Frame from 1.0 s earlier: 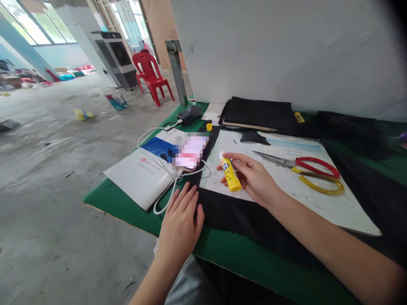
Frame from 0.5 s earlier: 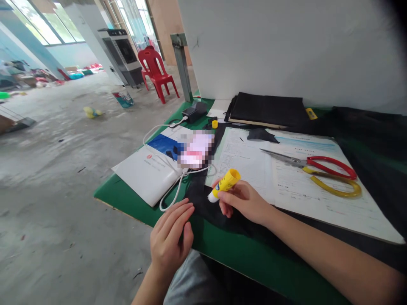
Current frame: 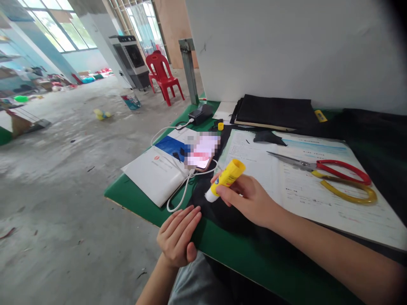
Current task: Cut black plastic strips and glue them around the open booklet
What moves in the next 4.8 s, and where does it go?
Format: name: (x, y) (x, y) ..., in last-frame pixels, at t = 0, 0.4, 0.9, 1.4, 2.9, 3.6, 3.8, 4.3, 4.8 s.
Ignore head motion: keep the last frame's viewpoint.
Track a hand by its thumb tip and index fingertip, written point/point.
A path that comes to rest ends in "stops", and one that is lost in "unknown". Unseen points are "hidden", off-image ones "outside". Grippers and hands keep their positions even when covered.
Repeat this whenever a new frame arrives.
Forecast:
yellow glue stick: (226, 180) (212, 194) (215, 185) (208, 197) (204, 206) (213, 211) (208, 207) (209, 198) (207, 206)
left hand: (194, 247)/(203, 216) (192, 240)/(202, 218) (189, 239)/(199, 219) (188, 237)/(197, 217) stops
right hand: (215, 189)/(215, 191) (204, 201)/(212, 205) (208, 192)/(211, 195) (201, 209)/(204, 206) (203, 219)/(206, 211) (205, 225)/(202, 207) (202, 218)/(202, 207) (208, 211)/(217, 209) (203, 217)/(204, 208)

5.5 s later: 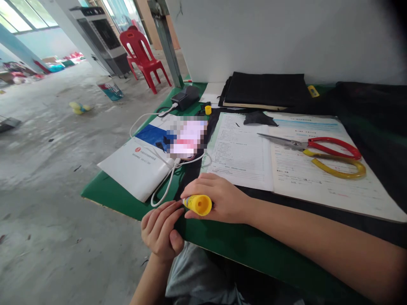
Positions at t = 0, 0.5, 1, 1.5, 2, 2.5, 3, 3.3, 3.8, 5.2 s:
yellow glue stick: (198, 204) (189, 193) (195, 187) (183, 172) (182, 175) (183, 168) (173, 177) (172, 183) (188, 170) (192, 167)
right hand: (188, 218)/(185, 202) (186, 210)/(197, 202) (192, 203)/(209, 199) (173, 192)/(186, 188) (170, 190)/(182, 190) (174, 179)/(183, 179) (172, 190)/(182, 190) (169, 197)/(182, 194) (177, 181)/(180, 182) (185, 177)/(193, 178)

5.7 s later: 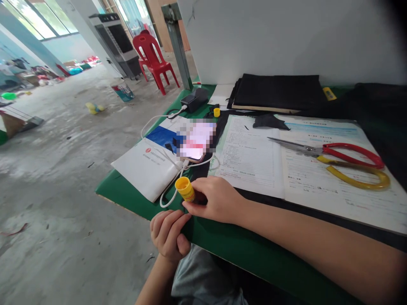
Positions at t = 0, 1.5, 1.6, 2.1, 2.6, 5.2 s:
yellow glue stick: (186, 190) (203, 177) (200, 176) (191, 189) (196, 178) (215, 164)
right hand: (186, 204)/(198, 200) (194, 189)/(204, 187) (194, 187)/(203, 186) (191, 204)/(198, 197) (194, 191)/(200, 187) (204, 172)/(210, 173)

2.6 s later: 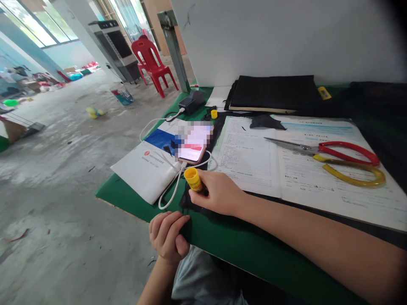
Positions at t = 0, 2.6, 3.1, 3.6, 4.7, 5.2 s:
yellow glue stick: (193, 180) (211, 165) (197, 185) (211, 168) (195, 192) (205, 181)
right hand: (192, 192)/(198, 188) (201, 174)/(207, 174) (193, 197)/(205, 193) (203, 174)/(207, 174) (193, 204)/(197, 196) (196, 192)/(199, 192)

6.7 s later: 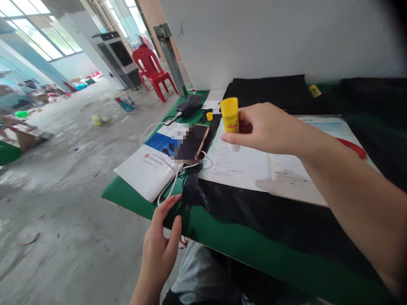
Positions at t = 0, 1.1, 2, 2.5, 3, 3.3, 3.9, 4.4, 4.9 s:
yellow glue stick: (231, 119) (215, 134) (193, 169) (193, 172) (200, 165) (190, 173) (201, 164) (189, 182) (190, 197)
left hand: (177, 217)/(175, 198) (179, 214)/(172, 196) (181, 199)/(182, 179) (185, 197)/(190, 182) (186, 198)/(191, 183) (186, 198)/(191, 182) (187, 198)/(192, 185) (184, 197)/(191, 184) (182, 198)/(190, 184)
right hand: (222, 138)/(234, 137) (205, 152)/(213, 149) (185, 179)/(195, 180) (190, 184)/(201, 184) (192, 173)/(198, 174) (187, 183)/(194, 182) (193, 167)/(198, 170) (185, 195)/(192, 191) (183, 207)/(191, 205)

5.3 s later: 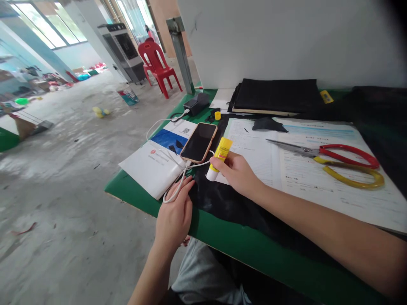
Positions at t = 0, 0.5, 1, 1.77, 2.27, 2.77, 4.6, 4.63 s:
yellow glue stick: (219, 158) (204, 173) (220, 156) (341, 177) stops
long black plastic sheet: (258, 216) (258, 216) (258, 216) (258, 216) (258, 216) (276, 219) (268, 209) (271, 209)
left hand: (188, 197)/(197, 182) (189, 198)/(197, 183) (188, 196)/(196, 183) (192, 196)/(192, 180) (193, 203)/(191, 179) (192, 197)/(194, 179) (195, 199)/(209, 181) (195, 198)/(209, 181)
right hand: (210, 160)/(213, 166) (198, 184)/(207, 184) (207, 166)/(207, 171) (360, 182)/(322, 169) (349, 200)/(322, 187) (309, 248)/(311, 239) unknown

